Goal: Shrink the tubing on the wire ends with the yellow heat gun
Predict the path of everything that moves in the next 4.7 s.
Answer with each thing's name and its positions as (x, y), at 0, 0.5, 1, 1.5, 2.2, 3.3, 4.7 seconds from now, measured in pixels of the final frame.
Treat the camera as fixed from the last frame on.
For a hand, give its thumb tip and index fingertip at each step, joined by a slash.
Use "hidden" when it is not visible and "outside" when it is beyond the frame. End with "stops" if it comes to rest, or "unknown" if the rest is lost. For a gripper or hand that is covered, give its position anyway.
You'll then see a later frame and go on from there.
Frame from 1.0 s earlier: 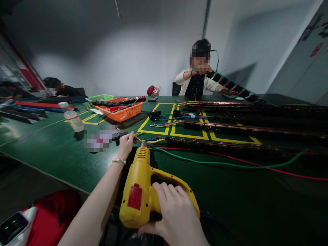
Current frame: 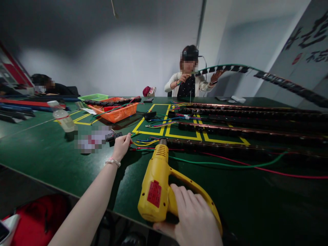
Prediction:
yellow heat gun: (157, 183) (143, 185) (126, 187) (124, 188) (137, 187) (143, 186) (128, 191)
right hand: (156, 226)/(172, 187) (137, 232)/(159, 187) (118, 236)/(142, 186) (115, 238)/(139, 185) (134, 242)/(153, 192) (137, 233)/(159, 187) outside/(145, 193)

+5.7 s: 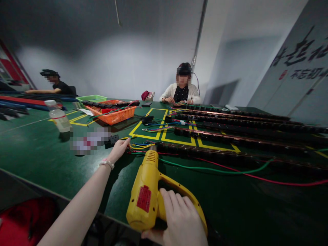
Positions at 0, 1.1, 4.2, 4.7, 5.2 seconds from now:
yellow heat gun: (147, 189) (113, 193) (140, 188) (139, 189) (135, 189)
right hand: (140, 237)/(161, 191) outside/(129, 191) (131, 231)/(154, 190) (130, 234)/(154, 190) (126, 235)/(151, 190)

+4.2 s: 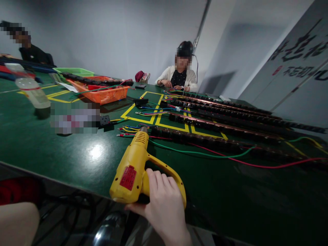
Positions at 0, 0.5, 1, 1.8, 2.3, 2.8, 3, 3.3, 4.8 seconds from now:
yellow heat gun: (133, 169) (132, 170) (129, 170) (111, 171) (131, 171) (145, 166) (142, 165) (132, 169) (125, 172)
right hand: (125, 207)/(148, 171) (124, 208)/(148, 171) (120, 210)/(145, 170) (102, 217)/(129, 169) (126, 215)/(146, 171) (144, 202)/(159, 170) (137, 198)/(157, 170) (125, 206)/(147, 170) (119, 217)/(143, 172)

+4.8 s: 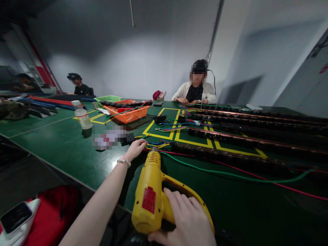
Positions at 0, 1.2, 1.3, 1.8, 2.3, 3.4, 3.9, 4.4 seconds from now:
yellow heat gun: (150, 190) (158, 188) (150, 186) (135, 178) (148, 178) (150, 178) (143, 177) (161, 178)
right hand: (147, 238)/(166, 191) (174, 217)/(183, 197) (165, 212)/(172, 194) (151, 203)/(156, 184) (164, 202)/(171, 186) (161, 175)/(162, 167) (155, 172)/(156, 164) (171, 174)/(172, 166)

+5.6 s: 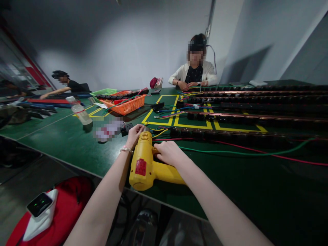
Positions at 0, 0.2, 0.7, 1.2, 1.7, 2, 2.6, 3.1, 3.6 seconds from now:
yellow heat gun: (143, 162) (143, 162) (150, 162) (158, 163) (158, 163) (153, 163) (147, 163) (150, 163) (159, 163)
bundle of colored wire ends: (157, 133) (157, 132) (159, 132) (151, 134) (152, 133) (157, 131) (158, 132) (158, 131) (153, 132)
right hand: (154, 156)/(156, 150) (155, 156)/(157, 150) (163, 158)/(164, 152) (170, 159)/(172, 152) (168, 157)/(171, 152) (162, 156)/(164, 149) (158, 156)/(159, 149) (161, 156)/(162, 150) (168, 156)/(171, 150)

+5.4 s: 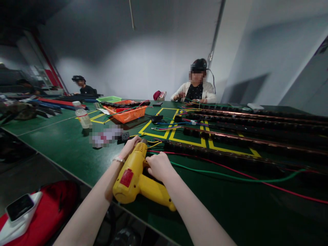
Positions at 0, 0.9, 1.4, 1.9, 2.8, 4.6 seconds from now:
yellow heat gun: (131, 174) (147, 178) (142, 176) (131, 172) (134, 173) (130, 173)
right hand: (145, 169)/(149, 162) (159, 172)/(162, 166) (154, 171)/(158, 165) (145, 168)/(148, 162) (149, 170)/(152, 163) (144, 169)/(147, 162)

